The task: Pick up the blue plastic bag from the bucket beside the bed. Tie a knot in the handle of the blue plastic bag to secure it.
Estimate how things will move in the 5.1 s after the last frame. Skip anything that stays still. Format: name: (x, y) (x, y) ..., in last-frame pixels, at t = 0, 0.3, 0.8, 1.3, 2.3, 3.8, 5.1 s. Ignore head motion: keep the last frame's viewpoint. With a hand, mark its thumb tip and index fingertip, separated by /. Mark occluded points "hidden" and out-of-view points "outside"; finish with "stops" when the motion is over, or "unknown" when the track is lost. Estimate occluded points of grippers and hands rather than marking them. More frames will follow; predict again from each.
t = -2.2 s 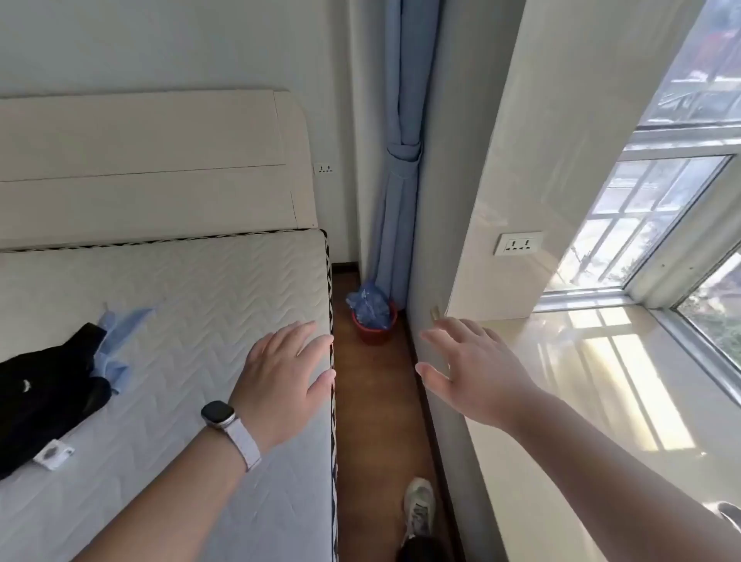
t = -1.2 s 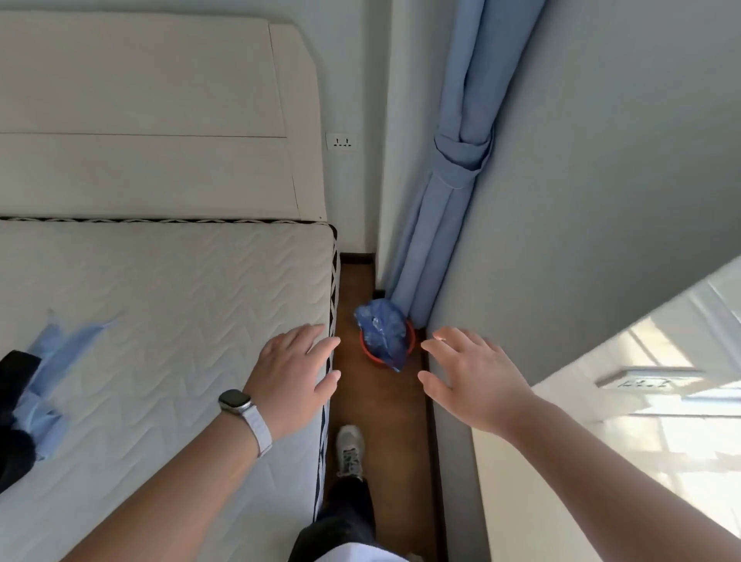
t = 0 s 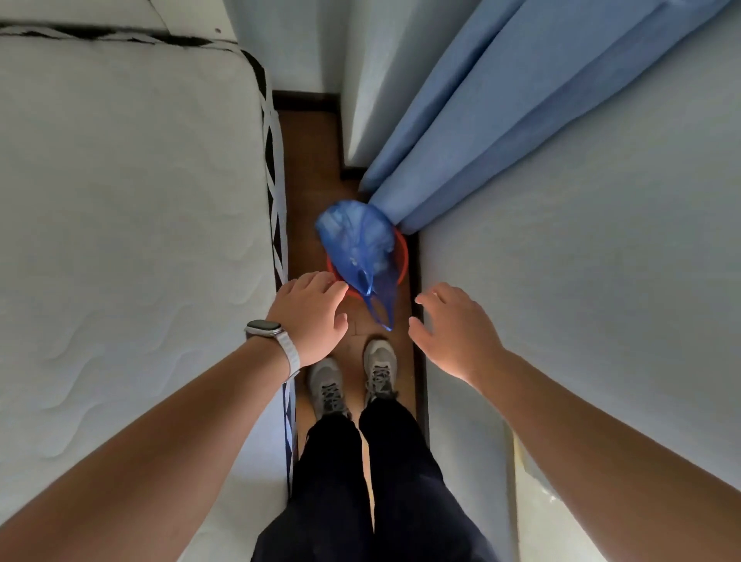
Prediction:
blue plastic bag: (359, 247) (359, 247) (358, 244) (358, 245) (378, 234) outside (551, 41)
left hand: (345, 312)/(343, 286) (355, 302)/(352, 279) (359, 282)/(353, 285) (357, 282)/(356, 281) (382, 162)/(363, 117) unknown
right hand: (415, 320)/(422, 308) (389, 327)/(393, 312) (395, 329)/(393, 320) (393, 329)/(386, 315) (463, 176)/(467, 175) unknown

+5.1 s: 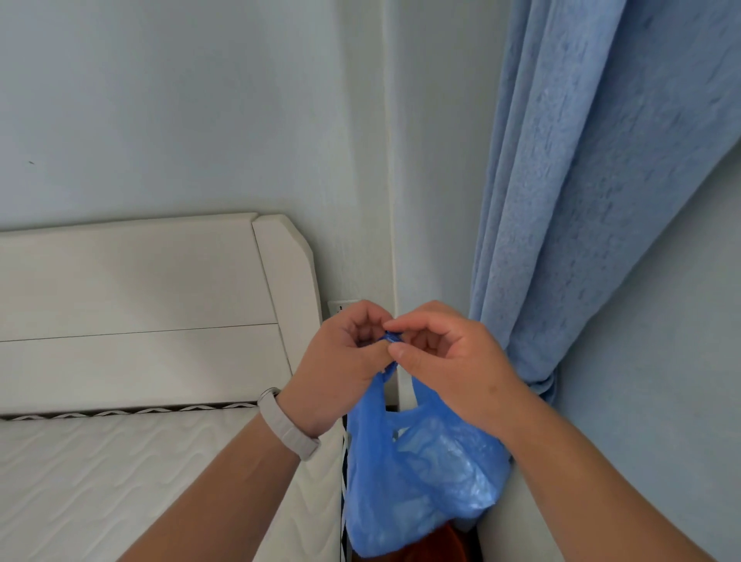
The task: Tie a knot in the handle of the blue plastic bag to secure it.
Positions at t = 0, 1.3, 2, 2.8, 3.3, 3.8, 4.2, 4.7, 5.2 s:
blue plastic bag: (419, 469) (424, 469) (396, 480) (397, 476) (383, 455) (380, 438) (402, 449) (376, 420) (357, 417)
left hand: (395, 346)/(397, 337) (395, 359)/(391, 366) (406, 359)/(409, 331) (391, 355)/(391, 366) (390, 338)/(402, 340) (401, 352)/(402, 343) (377, 337)/(379, 344) (313, 335)/(321, 345) (281, 334)/(294, 344)
right hand: (390, 347)/(383, 328) (406, 338)/(407, 340) (407, 342)/(405, 345) (410, 359)/(397, 346) (402, 335)/(400, 354) (398, 335)/(400, 340) (401, 344)/(401, 352) (457, 323)/(458, 338) (461, 329)/(459, 340)

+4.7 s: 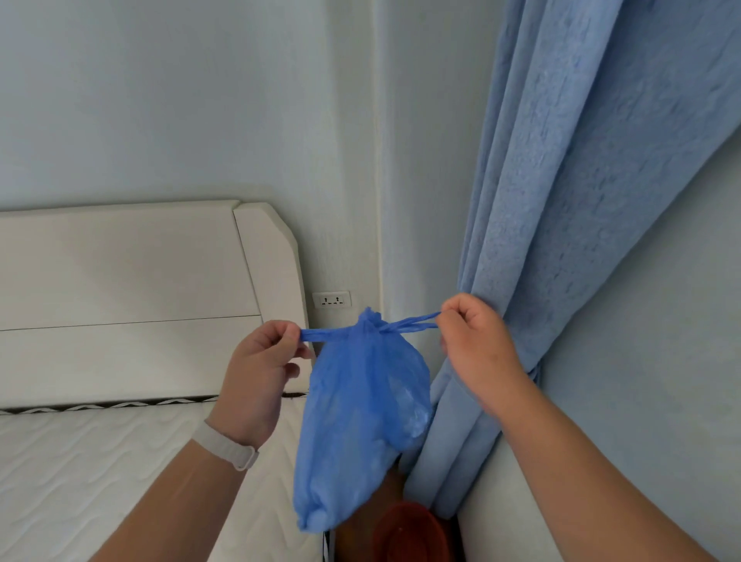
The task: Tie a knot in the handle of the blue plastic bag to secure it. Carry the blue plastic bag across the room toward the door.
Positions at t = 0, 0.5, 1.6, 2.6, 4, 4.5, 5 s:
blue plastic bag: (360, 415) (342, 412) (386, 456) outside hidden hidden hidden
left hand: (296, 328)/(305, 338) (262, 327)/(276, 337) (371, 351)/(373, 340) (212, 480)/(209, 463) unknown
right hand: (444, 316)/(445, 331) (447, 322)/(446, 333) (373, 345)/(371, 343) outside/(240, 504) unknown

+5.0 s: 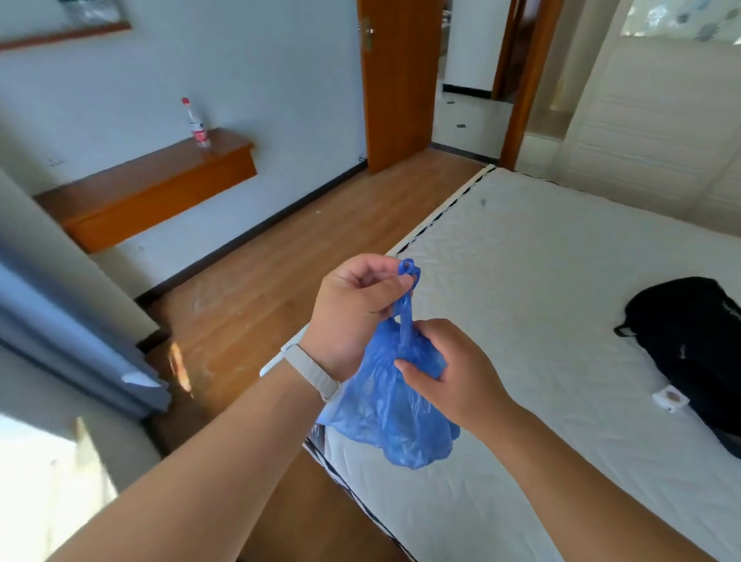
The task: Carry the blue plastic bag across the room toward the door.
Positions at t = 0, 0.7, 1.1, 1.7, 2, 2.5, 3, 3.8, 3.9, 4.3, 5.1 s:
blue plastic bag: (388, 400) (294, 402) (194, 375) (44, 318) (34, 299) (71, 214) (126, 170) (178, 124) (179, 122) (207, 120) (269, 87)
left hand: (411, 281)/(410, 273) (265, 280)/(264, 271) (170, 270)/(162, 265) (35, 232)/(20, 225) (24, 217)/(16, 210) (66, 160)/(62, 154) (132, 118)/(128, 110) (192, 86)/(192, 82) (196, 84)/(196, 80) (226, 84)/(224, 79) (285, 58)/(286, 55)
right hand: (398, 362)/(405, 338) (292, 357)/(285, 329) (199, 336)/(196, 313) (75, 288)/(72, 275) (61, 266)/(55, 258) (92, 199)/(91, 195) (148, 158)/(146, 154) (199, 118)/(203, 116) (202, 116)/(205, 113) (231, 115)/(235, 112) (287, 84)/(290, 81)

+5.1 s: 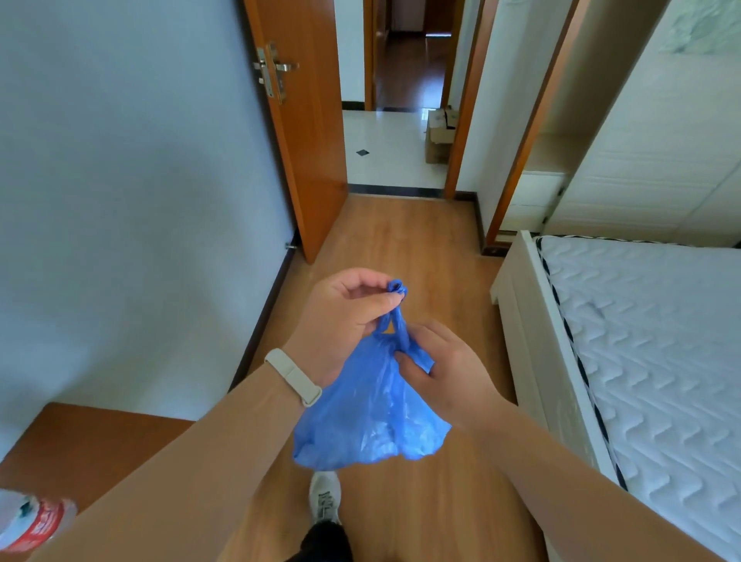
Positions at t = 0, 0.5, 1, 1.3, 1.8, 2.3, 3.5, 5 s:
blue plastic bag: (370, 408) (309, 248) (323, 198) (356, 161) (384, 117) (374, 95) (412, 53) (469, 94)
left hand: (397, 297)/(399, 288) (331, 180)/(331, 172) (351, 141)/(351, 134) (382, 119)/(383, 112) (402, 82)/(404, 77) (392, 63)/(392, 56) (427, 31)/(428, 26) (482, 88)/(485, 83)
right hand: (399, 354)/(394, 335) (342, 231)/(342, 222) (348, 187)/(350, 183) (375, 157)/(375, 154) (397, 116)/(398, 116) (391, 92)/(392, 92) (425, 57)/(427, 57) (475, 99)/(478, 104)

